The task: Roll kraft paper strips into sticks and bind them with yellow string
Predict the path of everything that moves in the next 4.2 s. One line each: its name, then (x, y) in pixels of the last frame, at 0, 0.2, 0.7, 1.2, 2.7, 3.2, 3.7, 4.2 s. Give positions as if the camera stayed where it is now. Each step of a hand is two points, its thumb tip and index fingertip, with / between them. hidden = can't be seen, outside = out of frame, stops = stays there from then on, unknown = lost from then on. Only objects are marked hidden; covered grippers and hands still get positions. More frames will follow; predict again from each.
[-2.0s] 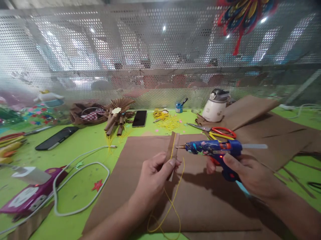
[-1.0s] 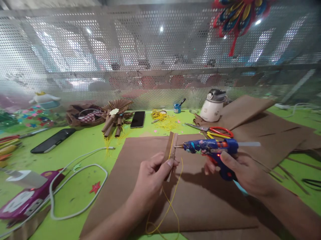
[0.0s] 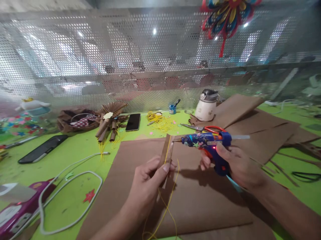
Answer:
left hand: (171, 165)/(176, 171) (171, 166)/(176, 171) (172, 167)/(178, 172) (170, 168)/(177, 175) (172, 169)/(177, 178) (172, 169)/(177, 178) (170, 168)/(176, 176) (168, 166)/(176, 173)
right hand: (216, 146)/(207, 159) (211, 150)/(206, 166) (217, 145)/(209, 161) (220, 142)/(211, 159) (219, 142)/(207, 153) (220, 144)/(208, 158) (216, 144)/(207, 161) (214, 148)/(205, 165)

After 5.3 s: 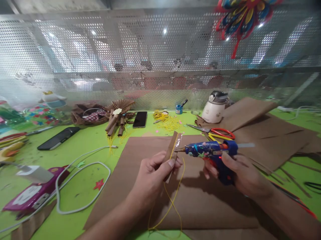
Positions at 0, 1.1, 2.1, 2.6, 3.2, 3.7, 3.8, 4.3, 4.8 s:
blue hot glue gun: (215, 150) (214, 152) (212, 154) (220, 136) (205, 131) (212, 134) stops
folded kraft paper strip: (173, 153) (172, 153) (171, 152) (172, 151) (172, 154) (178, 156) (181, 157) (191, 174) (187, 170)
length of yellow string: (172, 202) (172, 201) (172, 201) (173, 202) (170, 205) (170, 209) (170, 208) (174, 206) (174, 205)
left hand: (176, 160)/(182, 169) (174, 158)/(181, 167) (174, 158)/(180, 166) (174, 158)/(179, 166) (176, 160)/(177, 168) (181, 165)/(185, 173) (183, 168)/(187, 177) (189, 181)/(196, 196) (182, 176)/(193, 187)
right hand: (221, 155)/(215, 172) (220, 158)/(218, 175) (218, 156)/(213, 172) (214, 140)/(210, 144) (204, 131)/(204, 128) (198, 136)/(192, 137) (198, 137)/(189, 137) (205, 183)/(187, 163) (200, 171)/(196, 167)

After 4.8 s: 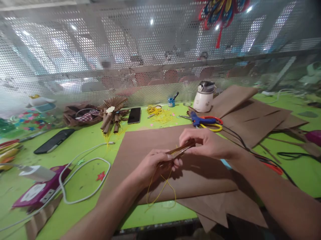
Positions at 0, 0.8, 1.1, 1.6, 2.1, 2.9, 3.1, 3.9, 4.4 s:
folded kraft paper strip: (177, 153) (173, 166) (173, 163) (174, 163) (175, 161) (176, 155) (177, 154) (176, 155) (174, 160)
left hand: (173, 158)/(182, 166) (175, 153)/(185, 172) (176, 156)/(184, 168) (177, 159)/(185, 166) (175, 158)/(184, 164) (179, 155)/(184, 162) (178, 155)/(183, 160) (178, 155)/(183, 159) (177, 153)/(184, 158)
right hand: (187, 152)/(184, 149) (183, 159)/(179, 160) (182, 159)/(178, 160) (185, 157)/(184, 155) (189, 158)/(186, 153) (181, 143)/(179, 140) (182, 139)/(179, 138) (179, 142)/(176, 138) (174, 137)/(172, 131)

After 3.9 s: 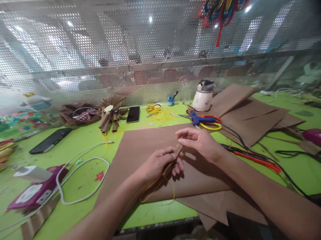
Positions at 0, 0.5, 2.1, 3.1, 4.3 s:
blue hot glue gun: (198, 119) (198, 119) (196, 119) (199, 132) (192, 140)
folded kraft paper strip: (176, 154) (174, 159) (156, 139) (159, 142) (162, 145)
length of yellow string: (165, 177) (162, 183) (169, 178) stops
left hand: (178, 154)/(183, 158) (177, 152)/(184, 156) (157, 138)/(160, 138) (159, 140)/(159, 142) (163, 145)/(167, 144)
right hand: (179, 141)/(176, 136) (174, 136)/(172, 130) (200, 121)/(200, 119) (202, 139)/(197, 143) (194, 148)/(193, 152)

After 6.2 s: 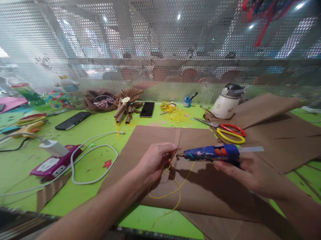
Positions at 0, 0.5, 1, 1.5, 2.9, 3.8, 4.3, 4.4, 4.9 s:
blue hot glue gun: (215, 154) (212, 150) (213, 151) (210, 156) (213, 160) (220, 149) (216, 138) (214, 140) (219, 145)
folded kraft paper strip: (176, 148) (176, 147) (176, 147) (176, 147) (177, 150) (175, 147) (173, 143) (172, 142) (168, 138)
length of yellow string: (179, 188) (179, 188) (179, 187) (179, 189) (180, 192) (179, 194) (180, 195) (180, 195) (179, 192)
left hand: (179, 147)/(181, 151) (179, 148)/(181, 151) (178, 148)/(180, 149) (179, 147)/(181, 150) (180, 150)/(182, 150) (178, 147)/(179, 148) (177, 143)/(175, 146) (177, 143)/(175, 146) (173, 139)/(171, 141)
right hand: (216, 164)/(213, 169) (212, 160)/(212, 165) (213, 160)/(214, 170) (212, 165)/(214, 175) (215, 171)/(210, 175) (221, 157)/(219, 167) (218, 143)/(215, 135) (223, 144)/(217, 136) (172, 165)/(175, 174)

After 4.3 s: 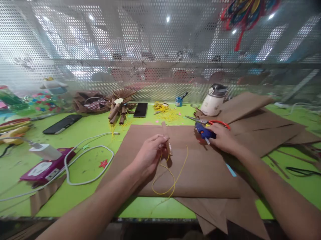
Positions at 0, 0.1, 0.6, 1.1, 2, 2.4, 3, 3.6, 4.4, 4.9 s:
folded kraft paper strip: (166, 139) (165, 138) (161, 135) (162, 135) (166, 137) (166, 139) (167, 140) (168, 147) (167, 150) (166, 150)
left hand: (170, 138)/(168, 141) (169, 138)/(167, 141) (165, 135)/(164, 138) (166, 134)/(163, 138) (168, 134)/(169, 139) (166, 134)/(167, 138) (170, 137)/(168, 141) (165, 134)/(161, 141) stops
right hand: (207, 138)/(204, 131) (211, 138)/(205, 131) (165, 159)/(169, 166) (170, 161)/(175, 165) (172, 148)/(171, 141) (174, 150)/(171, 142) (171, 147)/(169, 140) (173, 151)/(169, 142) (174, 154)/(168, 144) (172, 158)/(163, 144)

